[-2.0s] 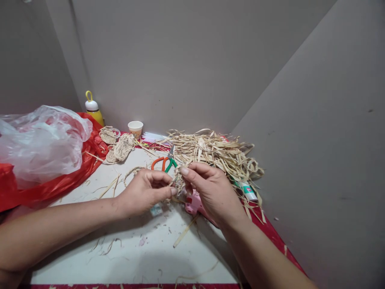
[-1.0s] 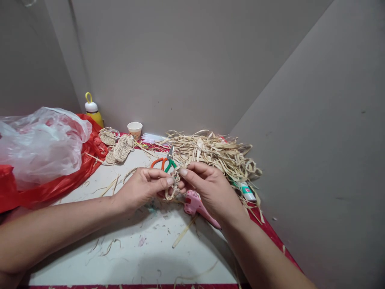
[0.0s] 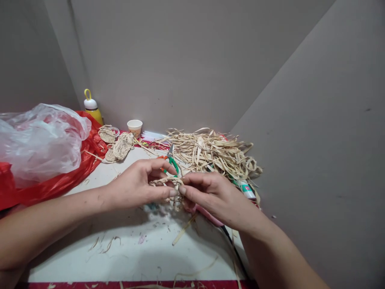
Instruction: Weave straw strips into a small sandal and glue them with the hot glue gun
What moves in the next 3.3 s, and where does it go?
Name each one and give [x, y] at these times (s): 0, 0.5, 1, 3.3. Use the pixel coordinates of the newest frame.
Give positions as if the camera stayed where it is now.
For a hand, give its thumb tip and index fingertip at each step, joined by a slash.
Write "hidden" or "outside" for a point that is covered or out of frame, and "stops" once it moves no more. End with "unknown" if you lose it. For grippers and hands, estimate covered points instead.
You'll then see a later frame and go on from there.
small braided straw sandal piece: [175, 191] [169, 195] [172, 186] [176, 175]
pink hot glue gun: [203, 212] [203, 212] [203, 212] [248, 203]
left hand: [178, 194]/[178, 183] [178, 189]/[175, 183] [176, 180]/[173, 172] [173, 178]/[167, 168]
right hand: [178, 187]/[186, 205] [168, 188]/[178, 197] [170, 178]/[177, 190] [219, 209]/[207, 188]

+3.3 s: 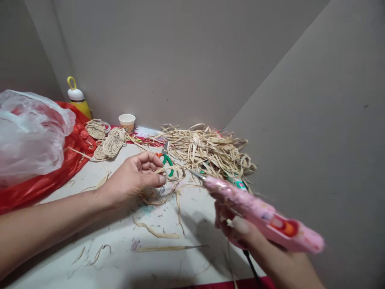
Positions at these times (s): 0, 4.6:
pink hot glue gun: [256, 211] [223, 225]
right hand: [221, 216]/[206, 190] [210, 227]/[220, 238]

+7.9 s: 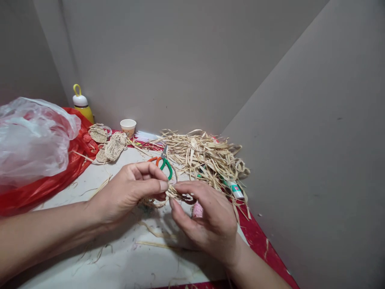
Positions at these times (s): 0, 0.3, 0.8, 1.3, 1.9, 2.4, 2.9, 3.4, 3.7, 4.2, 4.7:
small braided straw sandal piece: [173, 193] [175, 193] [173, 194] [171, 201] [171, 204] [169, 204] [171, 205] [173, 204] [171, 204] [169, 203] [171, 200]
left hand: [171, 184]/[166, 184] [172, 182]/[167, 183] [172, 189]/[167, 188] [169, 201]/[172, 202] [173, 199]/[178, 199] [175, 192]/[173, 187] [175, 198]/[170, 191] [175, 193]/[173, 177] [174, 190]/[172, 176] [174, 189]/[166, 186] [171, 183]/[175, 188]
right hand: [175, 199]/[173, 194] [177, 200]/[177, 193] [182, 196]/[177, 184] [177, 203]/[173, 210] [170, 202]/[169, 202] [172, 200]/[174, 199] [173, 198]/[177, 195] [175, 190]/[174, 189] [174, 190]/[173, 190] [170, 196]/[173, 192] [172, 192]/[176, 188]

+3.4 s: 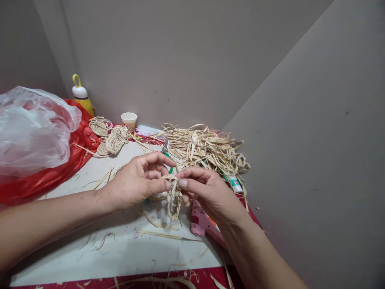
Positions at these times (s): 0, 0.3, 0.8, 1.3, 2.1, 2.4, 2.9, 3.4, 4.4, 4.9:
small braided straw sandal piece: [174, 195] [172, 195] [171, 194] [172, 191] [172, 193] [173, 192] [164, 165] [172, 162] [169, 164] [169, 166]
pink hot glue gun: [202, 222] [202, 222] [202, 222] [202, 222] [202, 222] [202, 222] [202, 222] [202, 222] [202, 220] [228, 215]
left hand: [176, 185]/[174, 169] [176, 181]/[174, 168] [175, 180]/[167, 178] [173, 175]/[176, 179] [178, 184]/[172, 183] [176, 186]/[174, 177] [164, 158]/[163, 149] [165, 158]/[157, 148] [164, 156]/[162, 146] [166, 162]/[162, 153]
right hand: [176, 181]/[176, 181] [175, 181]/[175, 182] [171, 187]/[174, 183] [173, 184]/[177, 180] [175, 181]/[177, 178] [180, 179]/[177, 173] [201, 158]/[195, 156] [177, 175]/[181, 153] [218, 232]/[204, 202] [241, 227]/[228, 209]

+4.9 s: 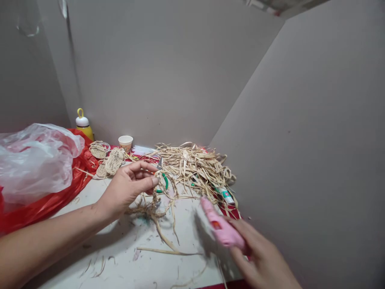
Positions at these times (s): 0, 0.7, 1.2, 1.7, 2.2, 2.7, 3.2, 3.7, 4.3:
small braided straw sandal piece: [164, 183] [169, 195] [170, 197] [170, 198] [169, 198] [170, 199] stops
pink hot glue gun: [221, 226] [201, 230] [195, 230] [195, 231] [194, 231] [193, 231] [193, 233] [193, 235] [198, 223]
left hand: [161, 180]/[158, 173] [168, 193]/[167, 187] [169, 195]/[170, 190] [169, 196]/[169, 191] [169, 196]/[169, 191] [168, 196]/[169, 192] stops
right hand: [233, 237]/[220, 221] [188, 236]/[187, 235] [185, 235]/[196, 246] [187, 236]/[196, 247] [184, 235]/[192, 246] [189, 232]/[193, 245] [185, 236]/[184, 241] [184, 233]/[190, 242] [183, 226]/[175, 213]

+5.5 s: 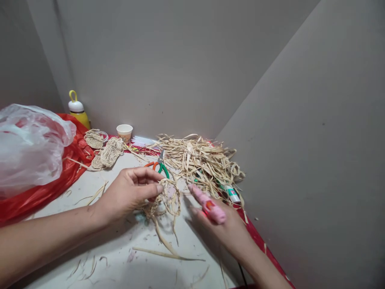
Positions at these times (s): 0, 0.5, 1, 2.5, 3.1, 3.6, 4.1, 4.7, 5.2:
small braided straw sandal piece: [170, 195] [158, 199] hidden hidden [224, 207] [204, 204] [205, 202] [186, 178] [140, 153]
pink hot glue gun: [206, 204] [196, 236] stops
left hand: [167, 187]/[164, 183] [156, 191]/[156, 180] unknown
right hand: [195, 210]/[194, 203] [209, 199]/[201, 193] unknown

